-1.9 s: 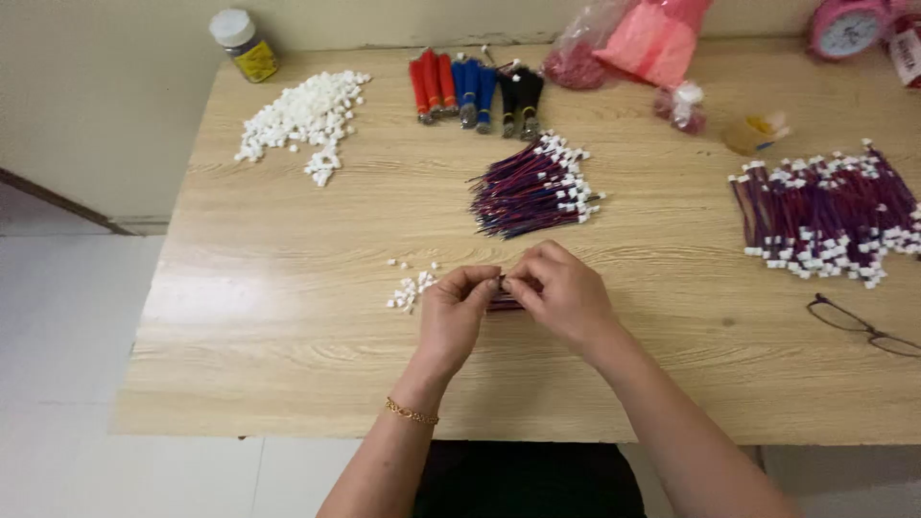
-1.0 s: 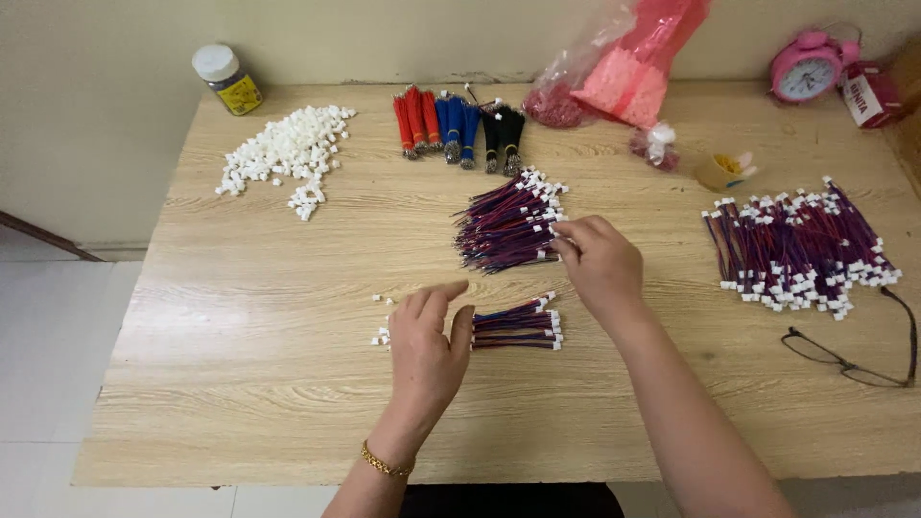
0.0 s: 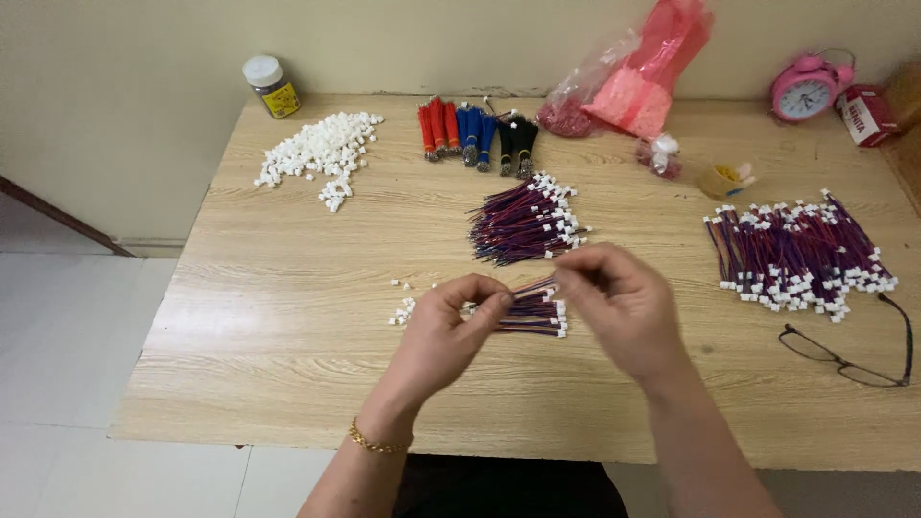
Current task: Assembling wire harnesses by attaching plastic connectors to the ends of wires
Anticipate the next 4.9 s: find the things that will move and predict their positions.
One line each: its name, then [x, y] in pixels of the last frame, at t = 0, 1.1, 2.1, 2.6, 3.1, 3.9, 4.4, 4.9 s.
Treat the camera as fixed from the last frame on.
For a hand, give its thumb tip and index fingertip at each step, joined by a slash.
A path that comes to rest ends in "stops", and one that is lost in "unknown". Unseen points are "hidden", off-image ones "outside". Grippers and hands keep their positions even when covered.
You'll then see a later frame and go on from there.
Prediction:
red-blue-black wire harness: [530, 286] [502, 299] [505, 289] [505, 268] [509, 272] [519, 290] stops
small white plastic connector: hidden hidden hidden hidden [394, 284] [481, 278] [484, 286] [486, 288]
left hand: [506, 298]/[513, 299] [492, 300]/[496, 299] [485, 288]/[490, 289] [434, 268]/[427, 243] [394, 282]/[390, 278] [471, 279]/[482, 269] [475, 286]/[483, 274] [474, 287]/[485, 277]
right hand: [559, 283]/[558, 262] [510, 295]/[507, 299] [507, 282]/[501, 283] [505, 272]/[505, 271] [499, 273]/[497, 276] [505, 290]/[507, 293] stops

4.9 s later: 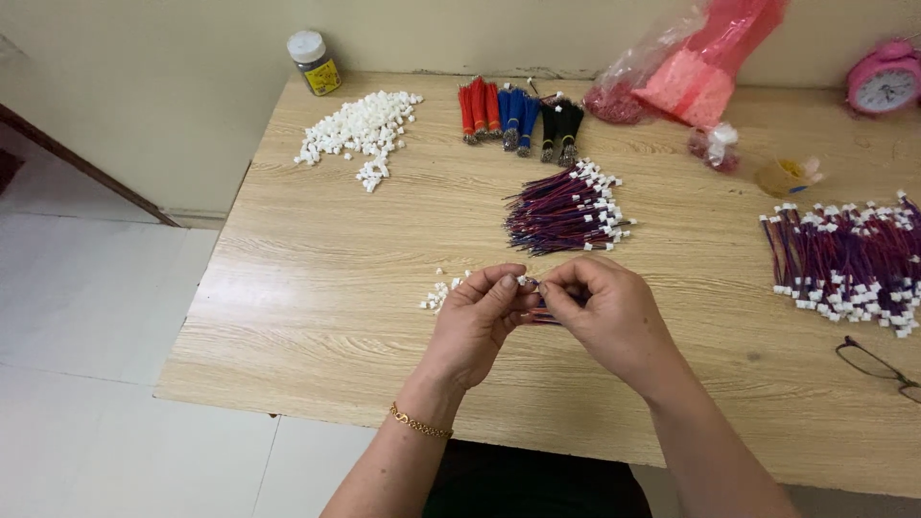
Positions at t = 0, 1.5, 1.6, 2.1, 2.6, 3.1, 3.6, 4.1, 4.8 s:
right hand: [544, 287]/[547, 285] [548, 291]/[550, 291] [547, 288]/[547, 292] [546, 284]/[546, 288] [547, 286]/[544, 291] [542, 273]/[533, 267] [535, 288]/[539, 288] [545, 284]/[551, 288] [609, 268]/[610, 256]

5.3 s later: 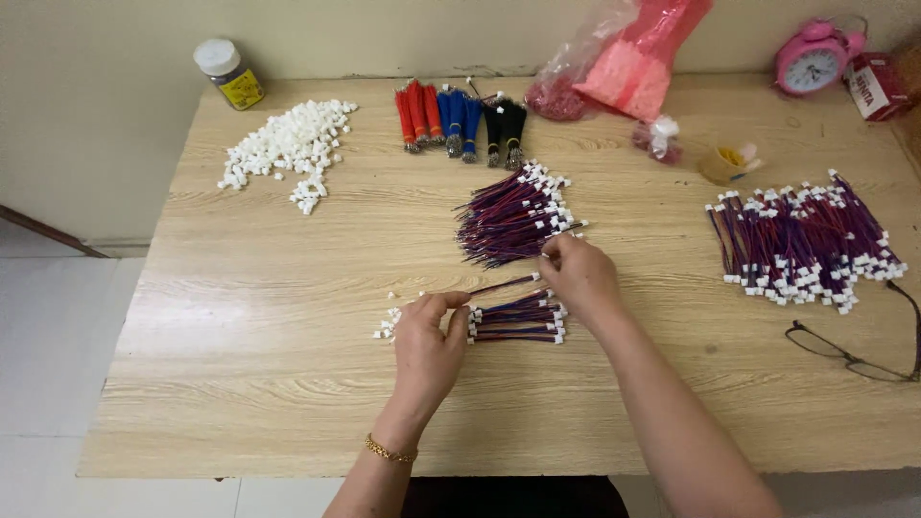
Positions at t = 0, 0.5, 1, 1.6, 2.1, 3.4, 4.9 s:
red-blue-black wire harness: [518, 253] [516, 253] [500, 307] [510, 298] [487, 316] [506, 289] [512, 319]
left hand: [463, 312]/[469, 303] [463, 300]/[455, 263] [490, 315]/[503, 295] [450, 313]/[456, 319] [470, 316]/[481, 321] [384, 287]/[381, 276] [461, 316]/[464, 307]
right hand: [536, 271]/[542, 260] [559, 244]/[558, 235] [517, 313]/[510, 293] [564, 298]/[564, 266] [491, 316]/[490, 319] [495, 295]/[492, 296] [485, 324]/[488, 322]

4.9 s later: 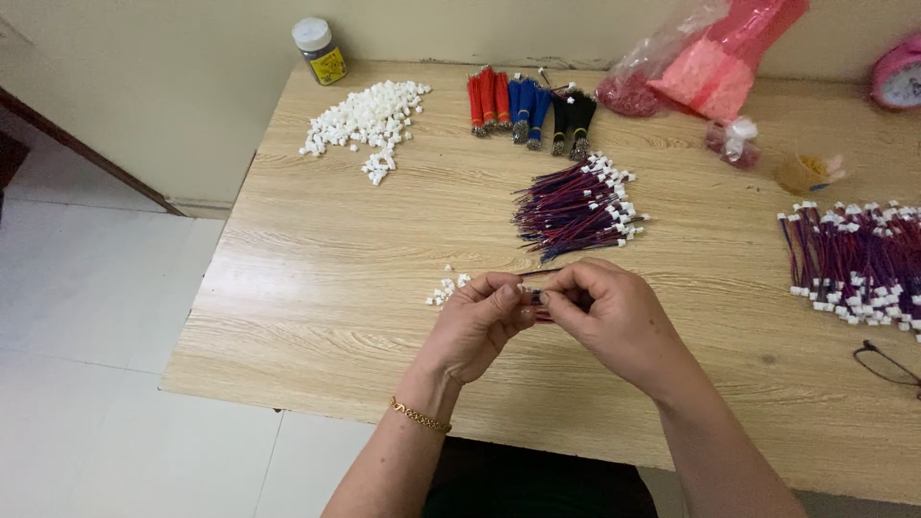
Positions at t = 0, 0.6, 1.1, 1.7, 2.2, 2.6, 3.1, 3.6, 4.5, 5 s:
red-blue-black wire harness: [567, 296] [567, 298] [566, 299] [567, 299] [567, 296] [570, 296] [568, 296] [568, 272] [575, 281] [573, 281]
small white plastic connector: [524, 288] [523, 291] [527, 291] [529, 293] [530, 292] [532, 292] [535, 280] [538, 268] stops
left hand: [515, 290]/[519, 283] [514, 287]/[523, 283] [521, 292]/[524, 286] [523, 292]/[527, 284] [525, 290]/[530, 281] [528, 289]/[533, 282] [538, 291]/[539, 285] [527, 263]/[536, 259] [528, 270]/[536, 264] [533, 271]/[539, 266]
right hand: [543, 295]/[545, 294] [543, 299]/[545, 300] [547, 303]/[552, 307] [552, 300]/[557, 306] [551, 293]/[550, 298] [552, 291]/[552, 296] [552, 294]/[555, 299] [556, 266]/[546, 266] [561, 283]/[564, 288] [560, 278]/[566, 285]

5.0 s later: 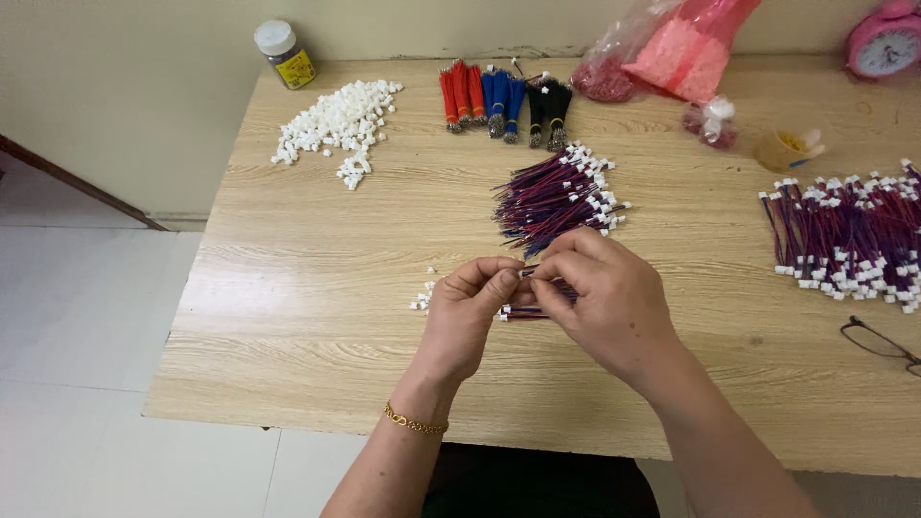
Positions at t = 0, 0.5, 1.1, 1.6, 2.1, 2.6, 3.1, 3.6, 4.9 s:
red-blue-black wire harness: [527, 269] [527, 269] [535, 265] [536, 287] stops
red-blue-black wire harness: [553, 281] [537, 287] [539, 303] hidden hidden hidden hidden hidden hidden
red-blue-black wire harness: hidden hidden hidden hidden [564, 195] [571, 183] [602, 197] [562, 268] [533, 299]
left hand: [513, 272]/[519, 266] [514, 287]/[514, 279] [492, 295]/[497, 287] [473, 285]/[477, 273] [492, 282]/[495, 274] [495, 262]/[492, 239] [531, 248]/[523, 209] [551, 275]/[560, 269] [524, 302]/[524, 299]
right hand: [539, 279]/[545, 286] [529, 293]/[531, 280] [576, 271]/[572, 258] [580, 289]/[576, 275] [600, 189]/[587, 177] [611, 172]/[615, 161] [648, 188]/[654, 173] [582, 266]/[593, 231] [538, 308]/[535, 303]

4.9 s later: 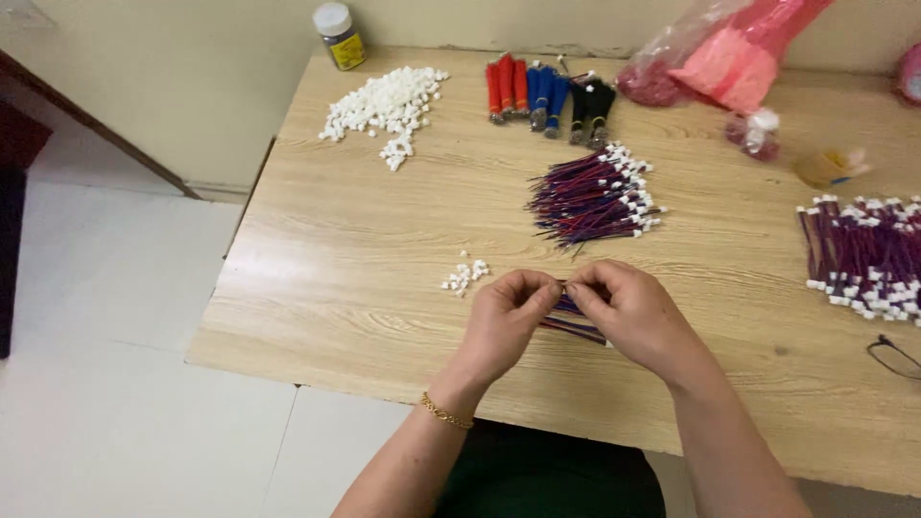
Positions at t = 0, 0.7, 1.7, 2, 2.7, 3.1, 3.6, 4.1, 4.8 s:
red-blue-black wire harness: [566, 286] [566, 263] [582, 270] [586, 275] stops
left hand: [556, 289]/[556, 286] [511, 255]/[502, 235] [542, 268]/[541, 254] [544, 270]/[545, 254] [546, 272]/[547, 259] [549, 273]/[549, 260] [548, 272]/[548, 261] [555, 272]/[556, 272] [553, 266]/[556, 271]
right hand: [571, 295]/[568, 290] [553, 265]/[550, 262] [569, 267]/[570, 269] [571, 275]/[572, 278] [573, 271]/[574, 278] [575, 274]/[578, 278] [577, 276]/[579, 280] [574, 277]/[578, 278] [574, 274]/[572, 272]

